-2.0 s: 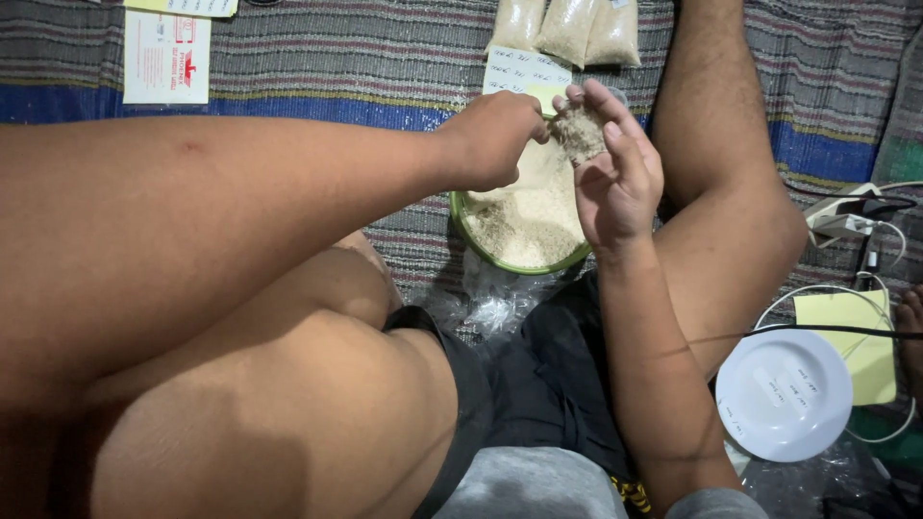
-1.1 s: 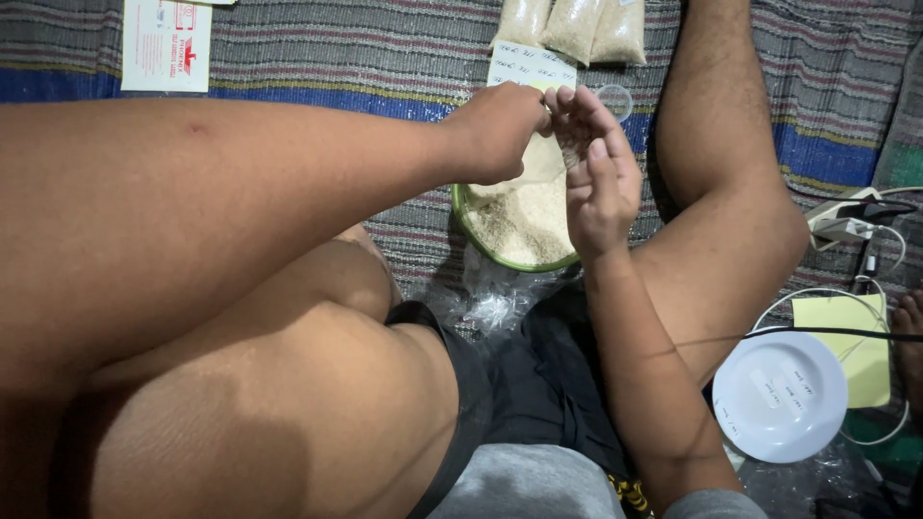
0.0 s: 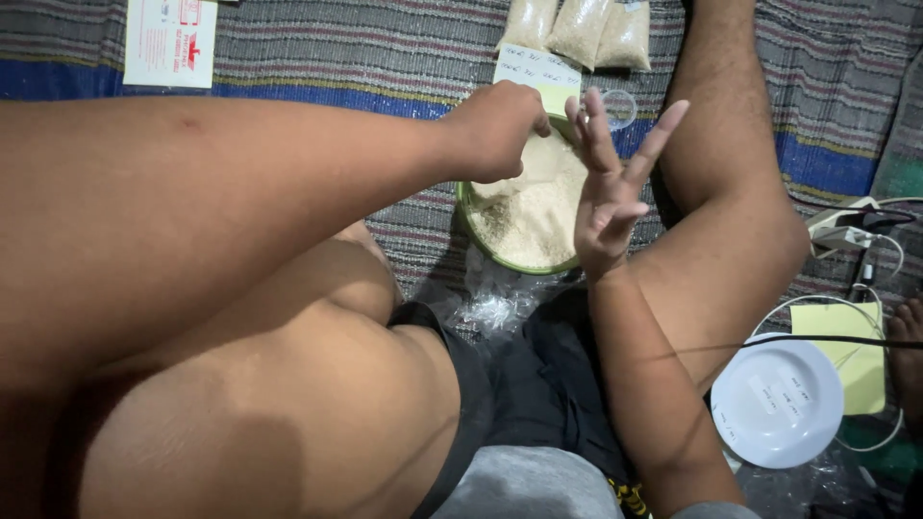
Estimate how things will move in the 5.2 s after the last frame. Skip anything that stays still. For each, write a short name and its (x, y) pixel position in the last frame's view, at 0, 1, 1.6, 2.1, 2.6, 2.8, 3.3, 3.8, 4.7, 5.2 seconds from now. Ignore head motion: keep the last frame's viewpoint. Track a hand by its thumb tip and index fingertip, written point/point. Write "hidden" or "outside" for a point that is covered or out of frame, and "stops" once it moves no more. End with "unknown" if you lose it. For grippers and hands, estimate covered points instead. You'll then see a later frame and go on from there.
left hand: (502, 154)/(540, 134) (501, 149)/(537, 133) (505, 150)/(545, 135) (509, 152)/(543, 143) (508, 149)/(546, 139) (509, 149)/(546, 137) (510, 148)/(546, 137) (506, 148)/(546, 133) (492, 139)/(515, 153) (496, 132)/(524, 147)
right hand: (645, 211)/(677, 120) (531, 222)/(535, 198) (625, 131)/(591, 123) (625, 130)/(592, 91) (630, 131)/(598, 86) (626, 136)/(594, 86) (616, 142)/(591, 95) (567, 176)/(569, 112) (541, 193)/(535, 183) (543, 194)/(557, 184)

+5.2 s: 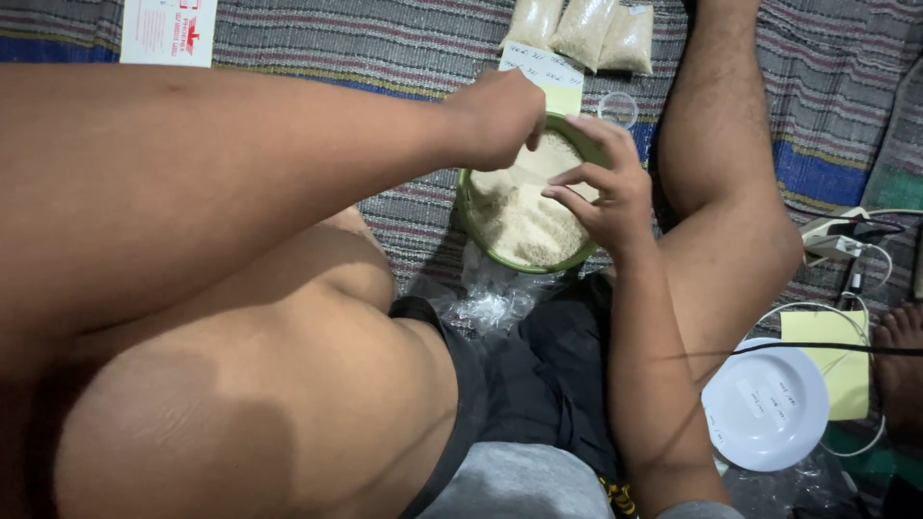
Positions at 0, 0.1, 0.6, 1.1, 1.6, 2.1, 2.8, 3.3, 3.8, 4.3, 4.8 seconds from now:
clear plastic bag of rice: (516, 167) (519, 168) (523, 173) (520, 179) (530, 178) (531, 179) (532, 175) (528, 170) stops
left hand: (499, 132)/(525, 149) (504, 137)/(529, 150) (509, 147)/(533, 151) (509, 159)/(532, 153) (519, 164)/(543, 158) (526, 160)/(546, 160) (528, 159)/(546, 153) (515, 144)/(538, 149) (510, 140)/(534, 147) (510, 141)/(529, 144) (509, 147)/(531, 140)
right hand: (544, 195)/(558, 185) (550, 191)/(564, 182) (565, 189)/(580, 171) (538, 226)/(545, 218) (613, 141)/(592, 123) (628, 136)/(605, 103) (628, 140)/(603, 104) (620, 142)/(596, 100) (603, 148)/(589, 103) (597, 156)/(583, 107) (578, 174)/(570, 112)

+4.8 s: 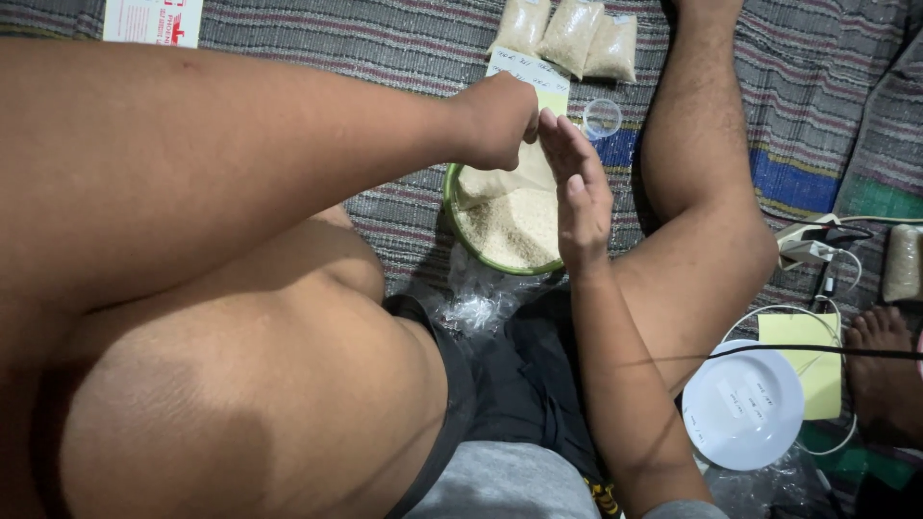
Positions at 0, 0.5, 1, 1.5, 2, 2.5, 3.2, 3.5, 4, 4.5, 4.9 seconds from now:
right hand: (568, 181)/(562, 120) (580, 155)/(548, 128) (541, 165)/(533, 172) (615, 131)/(577, 112) (641, 112)/(600, 79) (631, 118)/(589, 81) (628, 121)/(593, 73) (626, 121)/(592, 75) (610, 131)/(581, 85) (583, 159)/(566, 101) (562, 152)/(556, 130)

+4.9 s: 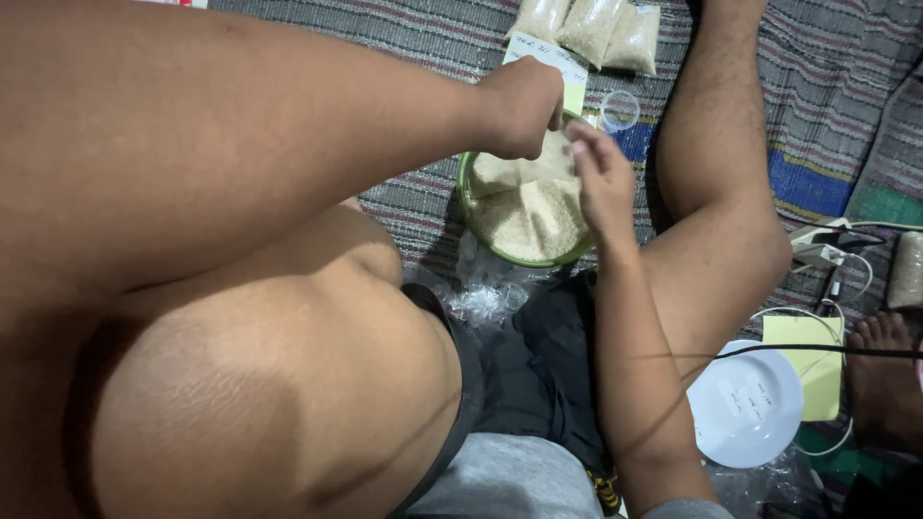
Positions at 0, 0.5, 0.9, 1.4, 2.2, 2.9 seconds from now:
right hand: (576, 150)/(571, 128) (581, 145)/(562, 144) (646, 117)/(597, 101) (655, 114)/(614, 77) (649, 120)/(614, 73) (598, 136)/(569, 123)

